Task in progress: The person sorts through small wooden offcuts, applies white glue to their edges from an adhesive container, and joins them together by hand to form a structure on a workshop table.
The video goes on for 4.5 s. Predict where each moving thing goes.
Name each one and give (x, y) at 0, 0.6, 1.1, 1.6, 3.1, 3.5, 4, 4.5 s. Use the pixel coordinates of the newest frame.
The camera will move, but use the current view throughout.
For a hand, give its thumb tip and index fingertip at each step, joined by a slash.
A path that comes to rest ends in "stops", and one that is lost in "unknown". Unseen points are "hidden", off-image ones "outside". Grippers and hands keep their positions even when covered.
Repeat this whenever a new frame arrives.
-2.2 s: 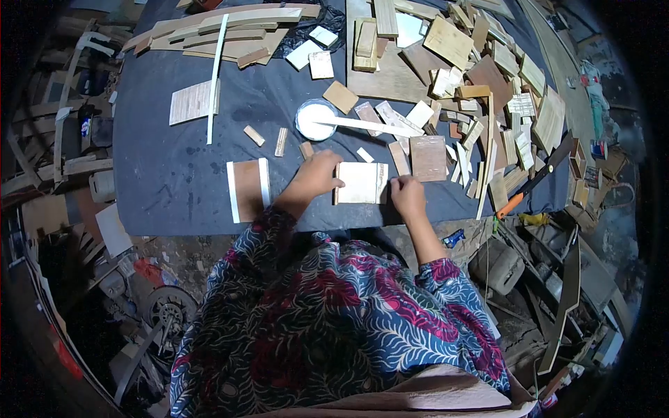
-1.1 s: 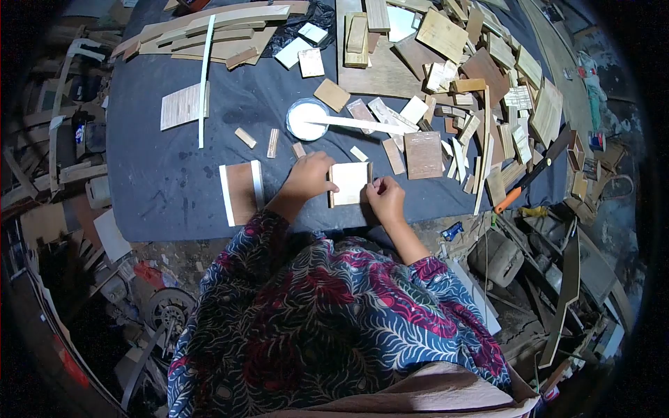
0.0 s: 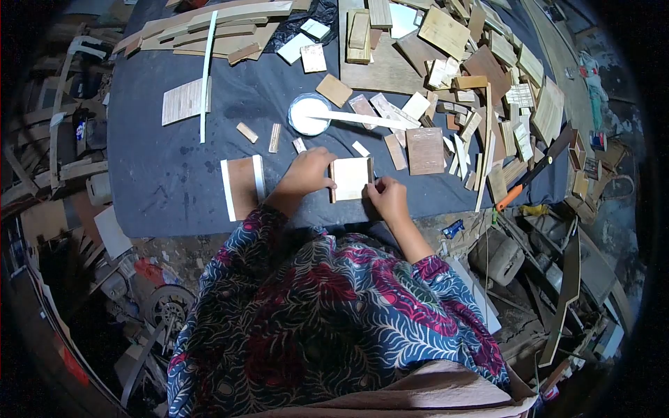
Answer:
brown panel with white edges: (244, 187) (244, 187) (244, 187) (244, 187) (252, 191) (266, 192) (285, 189) (285, 189)
left hand: (333, 186)/(335, 158) (333, 186)/(334, 160) (333, 185)/(334, 160) (334, 186)/(334, 160) (248, 191)/(222, 178) (243, 176)/(239, 167) (258, 173)/(256, 167) (244, 162)/(245, 163)
right hand: (371, 185)/(379, 187) (371, 184)/(379, 186) (371, 182)/(378, 186) (372, 182)/(379, 184) (403, 192)/(405, 196) (387, 197)/(390, 198) (398, 198)/(400, 200) (489, 186)/(492, 192)

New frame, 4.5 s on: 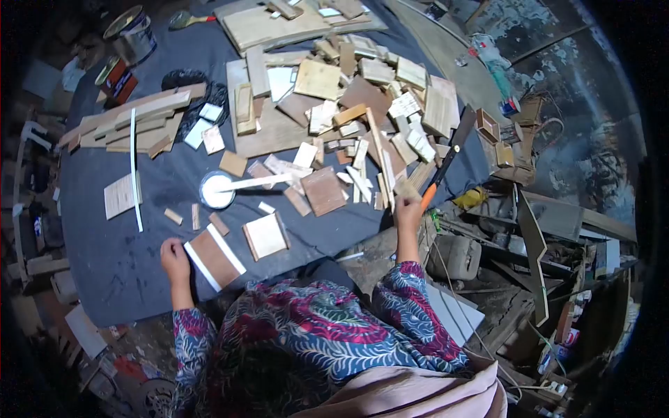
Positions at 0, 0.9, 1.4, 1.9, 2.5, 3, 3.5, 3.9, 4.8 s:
pale square wooden panel: (266, 236) (266, 236) (266, 236) (266, 236) (266, 236) (266, 236) (266, 236) (270, 234) (287, 217)
long thin white wooden strip: (383, 162) (383, 223) (368, 240) (361, 248) (373, 248) (372, 253) (361, 246) (356, 251) (324, 257)
left hand: (175, 241)/(176, 242) (358, 193)/(350, 188) (354, 224)/(350, 224) (332, 236)/(329, 238) (333, 235)/(330, 238) (327, 240)/(330, 245) (245, 256)/(244, 253) (245, 239)/(246, 238) (278, 232)/(283, 229)
right hand: (397, 198)/(403, 202) (421, 243)/(417, 239) (391, 242)/(385, 232) (366, 252)/(359, 244) (363, 253)/(361, 247) (362, 258)/(359, 252) (354, 250)/(353, 242) (352, 253)/(354, 246) (315, 257)/(320, 250)

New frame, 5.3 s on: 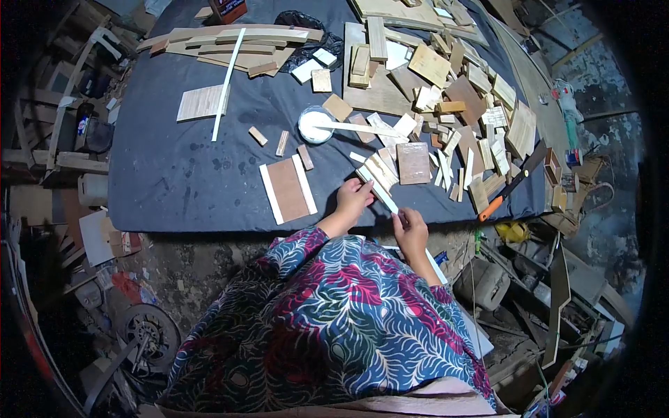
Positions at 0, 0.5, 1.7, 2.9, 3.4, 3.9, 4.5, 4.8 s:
left hand: (371, 181)/(371, 181) (368, 179)/(361, 172) (359, 173)/(360, 166) (363, 174)/(361, 170) (362, 173)/(361, 170) (361, 174)/(361, 169) (356, 180)/(356, 175) (350, 185)/(351, 180)
right hand: (396, 215)/(402, 211) (397, 214)/(402, 210) (388, 206)/(393, 200) (391, 204)/(394, 200) (392, 202)/(397, 194) (391, 203)/(394, 198) (388, 209)/(393, 209) (383, 214)/(387, 214)

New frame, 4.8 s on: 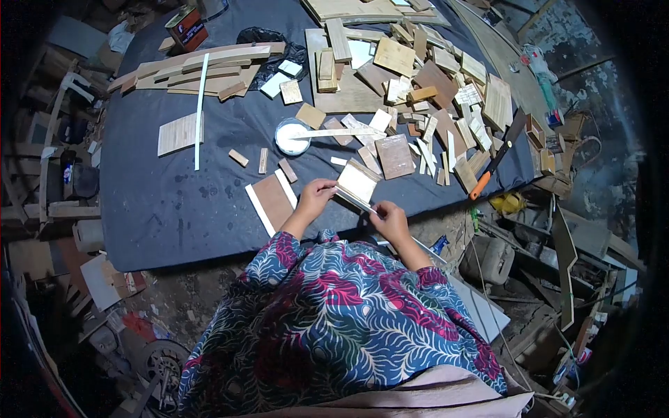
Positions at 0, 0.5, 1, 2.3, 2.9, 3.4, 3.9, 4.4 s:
long thin white wooden strip: (389, 223) (385, 226) (385, 226) (388, 227) (440, 202) (432, 199) (439, 193) (433, 190)
left hand: (335, 190)/(336, 184) (331, 194)/(334, 188) (330, 195)/(333, 189) (331, 197)/(332, 190) (443, 194)/(441, 198) (460, 213)/(453, 209) (452, 213)/(451, 208) (447, 204)/(447, 201)
right hand: (373, 212)/(377, 211) (368, 216)/(371, 212) (368, 215)/(372, 214) (369, 215)/(372, 214) (450, 194)/(451, 194) (459, 217)/(458, 218) (446, 214)/(445, 216) (445, 209)/(443, 208)

